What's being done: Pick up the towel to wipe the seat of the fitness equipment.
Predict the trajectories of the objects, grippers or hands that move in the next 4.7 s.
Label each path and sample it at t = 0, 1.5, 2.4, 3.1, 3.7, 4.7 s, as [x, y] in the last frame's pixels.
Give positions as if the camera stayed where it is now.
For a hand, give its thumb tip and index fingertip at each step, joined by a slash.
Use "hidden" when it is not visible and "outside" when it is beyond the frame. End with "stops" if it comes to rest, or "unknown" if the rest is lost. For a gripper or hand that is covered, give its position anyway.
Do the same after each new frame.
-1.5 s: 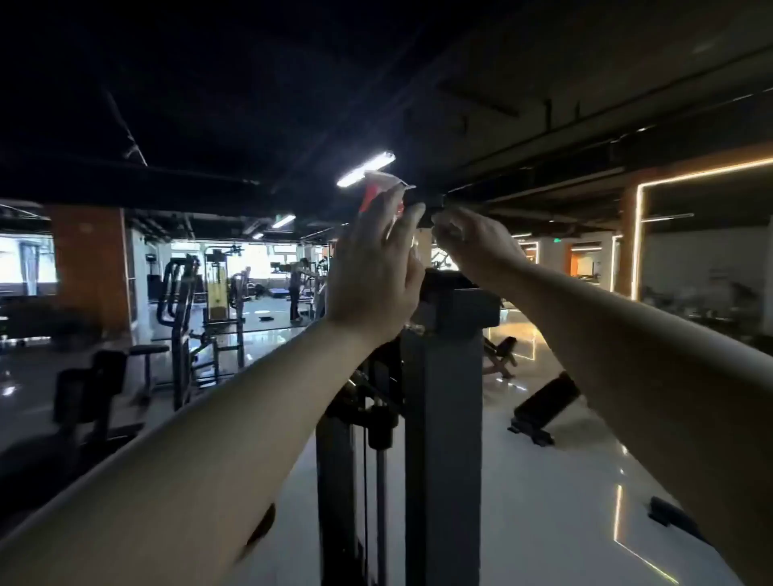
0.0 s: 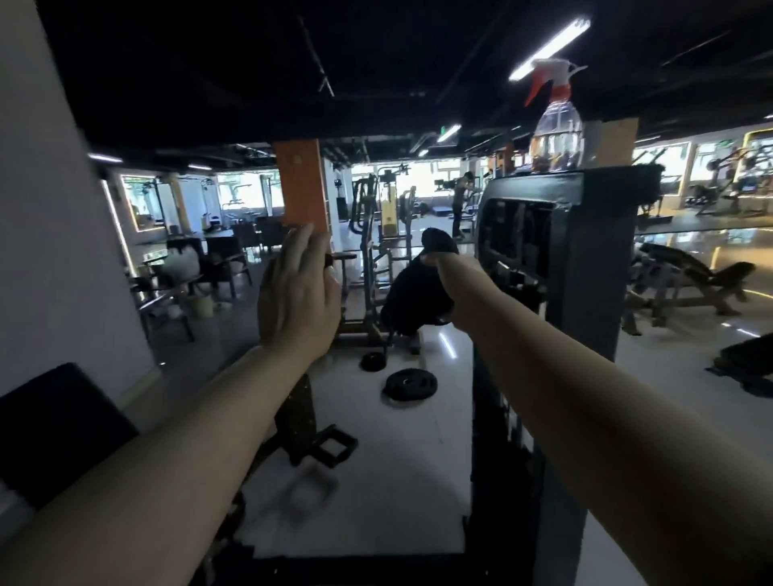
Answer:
dark brown towel: [419, 290] [129, 458] [178, 488] [203, 477] [197, 488] [208, 473]
left hand: [325, 267]/[321, 234] [81, 434]/[91, 420] [157, 481]/[165, 473] [174, 489]/[181, 484] [176, 484]/[183, 479] [176, 482]/[187, 477]
right hand: [421, 262]/[428, 266] [160, 415]/[156, 434] [177, 497]/[185, 475] [187, 481]/[206, 473] [180, 502]/[190, 486] [190, 483]/[202, 471]

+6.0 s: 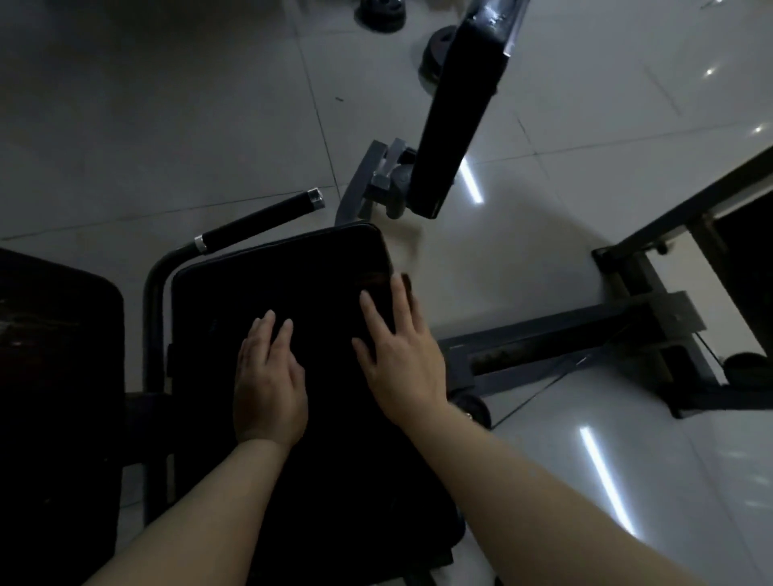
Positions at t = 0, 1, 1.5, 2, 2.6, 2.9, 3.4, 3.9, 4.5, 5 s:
dark brown towel: [386, 317] [402, 432] [341, 242] [353, 257] [351, 324] [346, 253] [359, 305] [393, 487] [435, 498] [422, 445]
left hand: [286, 350]/[285, 324] [285, 353]/[285, 321] [286, 359]/[288, 325] [288, 356]/[288, 321] [287, 350]/[287, 326] [289, 351]/[288, 327] [290, 394]/[292, 365] [288, 393]/[288, 366] [326, 444]/[317, 403] [326, 438]/[317, 401]
right hand: [354, 338]/[363, 292] [370, 461]/[368, 420] [303, 242]/[300, 214] [314, 274]/[316, 236] [339, 373]/[326, 337] [316, 273]/[319, 232] [326, 327]/[327, 285] [356, 550]/[358, 479] [395, 543]/[409, 479] [387, 482]/[393, 425]

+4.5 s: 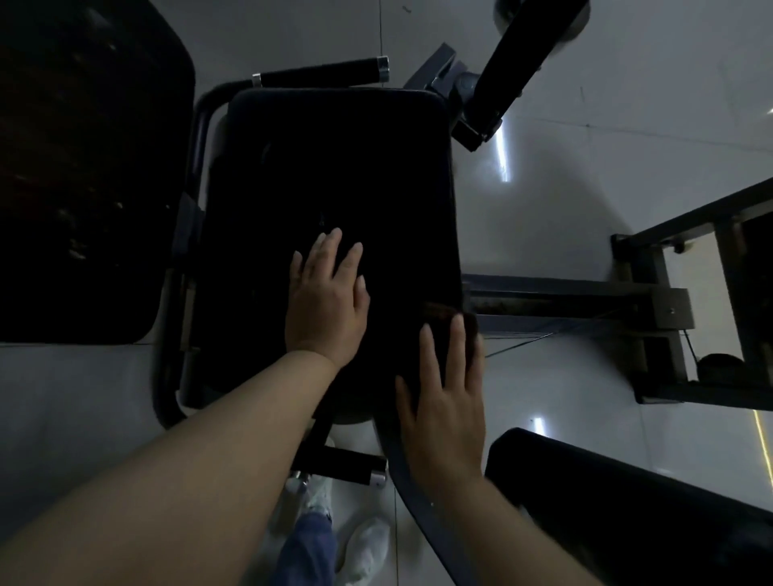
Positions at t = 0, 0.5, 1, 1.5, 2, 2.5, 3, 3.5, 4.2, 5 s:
dark brown towel: [444, 344] [445, 297] [447, 248] [449, 233] [441, 272] [403, 279] [380, 219] [347, 94] [337, 192] [329, 234]
left hand: [358, 274]/[352, 245] [355, 274]/[353, 242] [357, 273]/[353, 246] [356, 275]/[352, 248] [353, 274]/[353, 249] [340, 274]/[334, 242] [320, 255]/[316, 230] [321, 265]/[321, 222] [283, 225]/[283, 202] [377, 260]/[341, 229]
right hand: [401, 371]/[423, 327] [406, 320]/[422, 275] [414, 256]/[444, 214] [416, 231]/[454, 191] [399, 290]/[419, 243] [371, 312]/[371, 271] [359, 283]/[357, 239] [331, 116]/[318, 72] [314, 242]/[309, 203] [387, 187]/[395, 149]

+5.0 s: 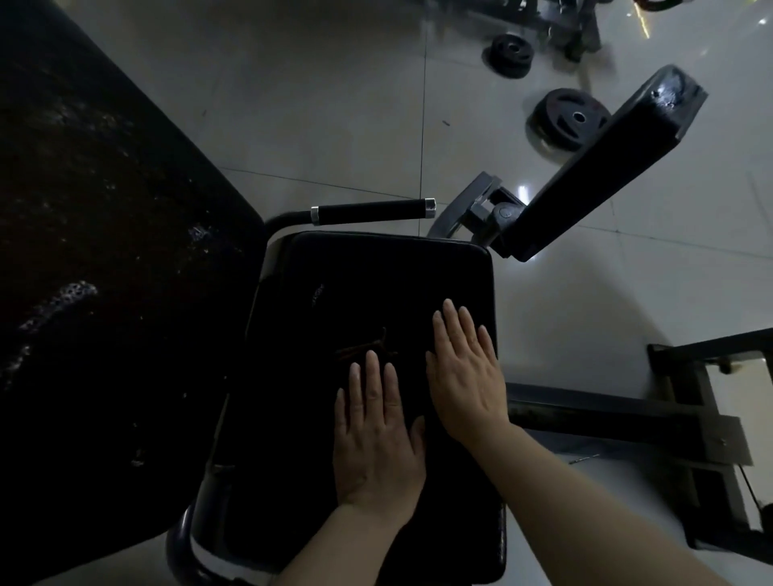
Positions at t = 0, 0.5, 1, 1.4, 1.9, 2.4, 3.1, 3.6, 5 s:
dark brown towel: [368, 381] [364, 246] [352, 316] [348, 281] [351, 240] [341, 243] [311, 265] [295, 296] [289, 327]
left hand: [415, 416]/[381, 374] [400, 257]/[386, 219] [379, 346]/[370, 308] [376, 310]/[366, 275] [379, 239]/[370, 222] [379, 238]/[361, 236] [349, 269]/[332, 247] [331, 309]/[306, 272] [328, 338]/[305, 298]
right hand: [433, 351]/[441, 305] [429, 350]/[438, 315] [414, 295]/[422, 259] [413, 294]/[415, 278] [413, 294]/[416, 276] [410, 295]/[415, 276] [409, 294]/[415, 276] [409, 291]/[412, 268] [406, 294]/[414, 262]

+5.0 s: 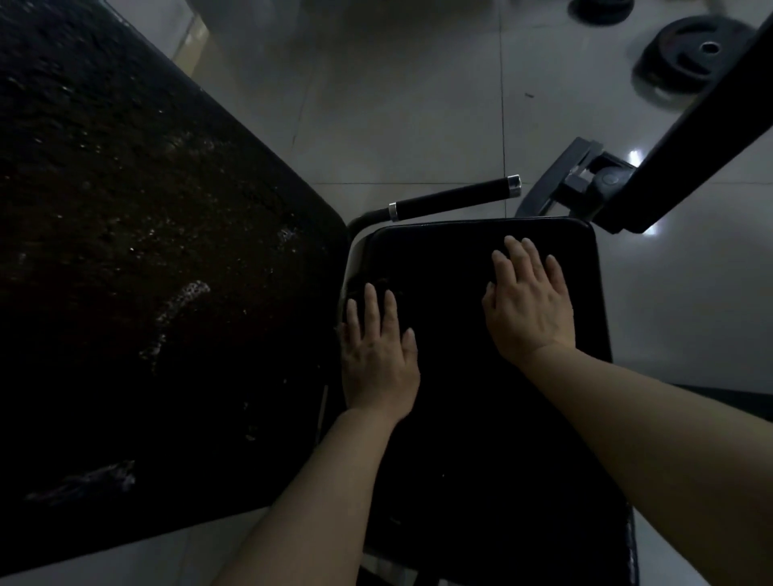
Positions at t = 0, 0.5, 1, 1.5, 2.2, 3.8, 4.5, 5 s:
dark brown towel: [374, 320] [388, 381] [395, 443] [400, 439] [424, 506] [336, 473] [378, 535] [428, 537]
left hand: [412, 329]/[388, 292] [424, 401]/[410, 355] [427, 472]/[419, 415] [432, 469]/[427, 412] [461, 555]/[463, 490] [338, 451]/[326, 428] [406, 508]/[359, 483] [460, 502]/[402, 484]
right hand: [492, 279]/[498, 245] [474, 411]/[477, 383] [471, 411]/[482, 375] [471, 408]/[483, 374] [479, 401]/[479, 359] [448, 492]/[453, 427] [456, 477]/[452, 408] [477, 473]/[449, 415]

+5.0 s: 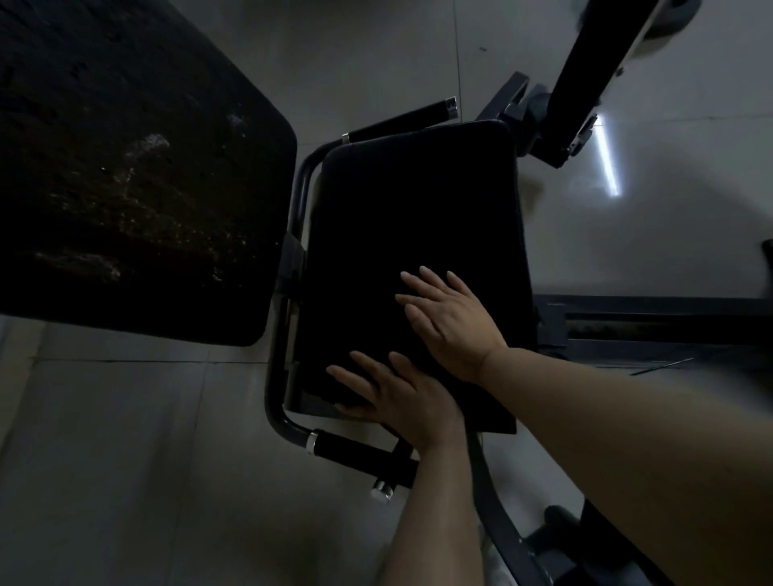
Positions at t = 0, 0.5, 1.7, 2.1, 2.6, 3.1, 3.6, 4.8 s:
dark brown towel: [380, 384] [428, 380] [485, 404] [465, 355] [525, 363] [516, 374] [522, 347] [509, 146]
left hand: [404, 350]/[359, 352] [451, 335]/[406, 342] [454, 259]/[457, 220] [422, 246]/[426, 218] [419, 247]/[423, 221] [424, 248]/[421, 218] [426, 228]/[409, 194] [425, 219]/[401, 198]
right hand: [408, 306]/[393, 285] [423, 253]/[393, 292] [469, 389]/[515, 404] [428, 356]/[464, 314] [493, 335]/[536, 333] [460, 347]/[518, 351] [473, 352]/[526, 324] [478, 150]/[517, 120]

